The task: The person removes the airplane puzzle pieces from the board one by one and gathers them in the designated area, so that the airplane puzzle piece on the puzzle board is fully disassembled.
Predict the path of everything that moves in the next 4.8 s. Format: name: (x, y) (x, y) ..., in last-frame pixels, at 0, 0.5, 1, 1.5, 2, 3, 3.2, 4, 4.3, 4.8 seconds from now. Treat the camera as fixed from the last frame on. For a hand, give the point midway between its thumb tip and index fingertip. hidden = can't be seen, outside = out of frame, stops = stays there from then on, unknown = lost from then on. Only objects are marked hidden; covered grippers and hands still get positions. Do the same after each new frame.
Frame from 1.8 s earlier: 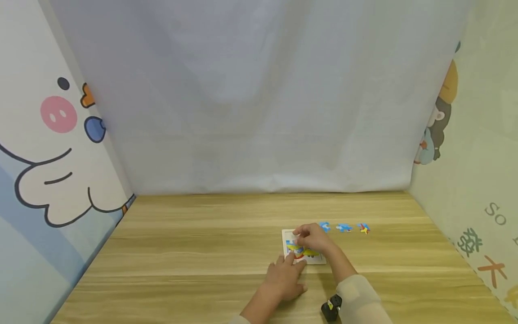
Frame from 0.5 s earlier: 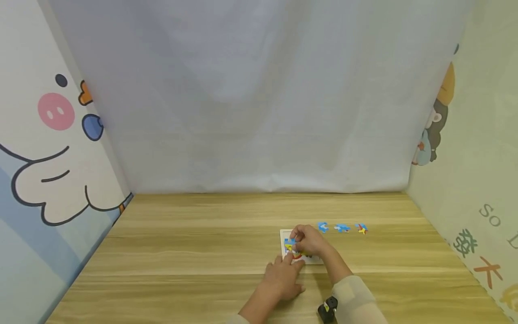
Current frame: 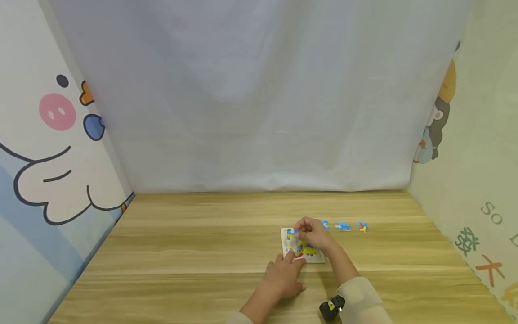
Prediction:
blue and yellow puzzle piece with airplane nose: (292, 234) (295, 237) (312, 241) (323, 241) (328, 239) (328, 240) (328, 240) hidden hidden hidden
left hand: (300, 267) (298, 266) (299, 266) (299, 266) (299, 266) (300, 267) (298, 264) (313, 271) stops
right hand: (290, 228) (292, 230) (308, 233) (319, 232) (325, 231) (324, 232) (324, 231) (307, 230) (303, 233) (296, 238)

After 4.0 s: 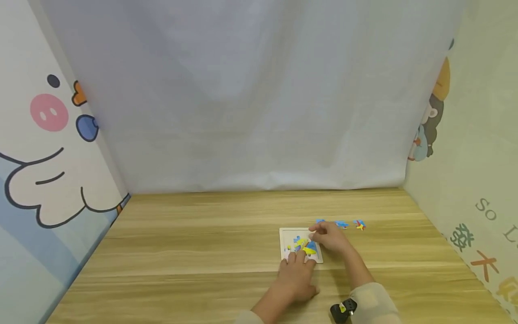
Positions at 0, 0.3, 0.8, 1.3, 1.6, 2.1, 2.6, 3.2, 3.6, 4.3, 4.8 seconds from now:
yellow and blue puzzle piece with airplane body: (300, 242) (300, 242) (298, 243) (297, 242) (298, 242) (299, 239) (302, 236) (317, 239) (326, 239) (343, 240) (344, 239)
right hand: (304, 229) (300, 232) (293, 237) (293, 238) (293, 236) (294, 230) (296, 227) (312, 228) (322, 229) (336, 230) (337, 230)

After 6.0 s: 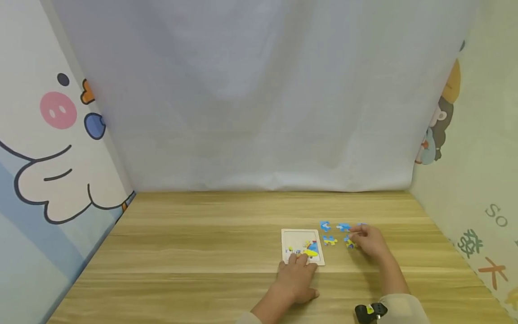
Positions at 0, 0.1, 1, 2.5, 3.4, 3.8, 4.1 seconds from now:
blue puzzle piece with yellow and red tabs: (312, 246) (312, 246) (312, 246) (312, 246) (313, 241) (324, 242) (338, 244)
right hand: (341, 231) (340, 231) (320, 233) (310, 239) (312, 232) (322, 235) (333, 235)

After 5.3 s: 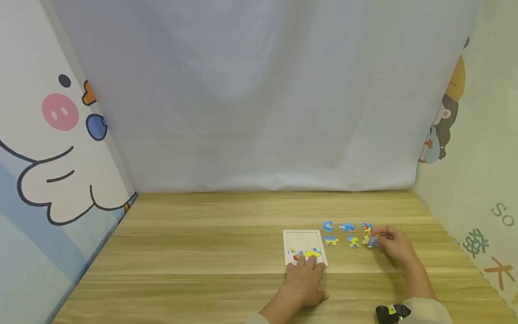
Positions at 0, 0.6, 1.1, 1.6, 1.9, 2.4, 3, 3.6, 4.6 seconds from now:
right hand: (364, 232) (368, 233) (368, 232) (358, 233) (346, 234) (312, 230) (296, 235) (290, 246) (291, 237)

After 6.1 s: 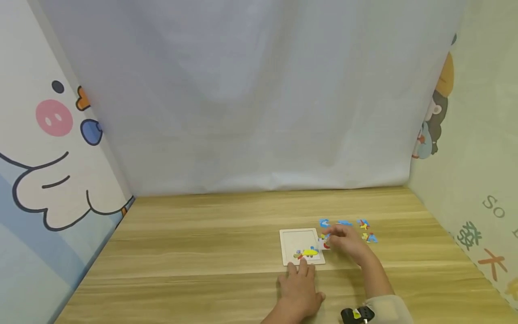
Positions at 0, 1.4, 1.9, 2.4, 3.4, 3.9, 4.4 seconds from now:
white corner puzzle piece with red patch: (324, 243) (333, 254) stops
right hand: (319, 231) (327, 243) (326, 235) (315, 229) (297, 243) stops

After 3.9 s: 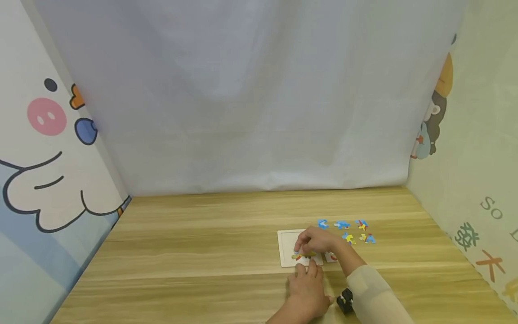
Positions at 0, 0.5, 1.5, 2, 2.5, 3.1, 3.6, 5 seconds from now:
white puzzle piece with red and yellow stripes: (300, 257) (300, 256) (303, 244) (315, 246) (329, 250) (343, 253) (356, 254) (360, 257)
right hand: (295, 246) (294, 245) (300, 235) (311, 237) (325, 240) (339, 243) (349, 244) (335, 238)

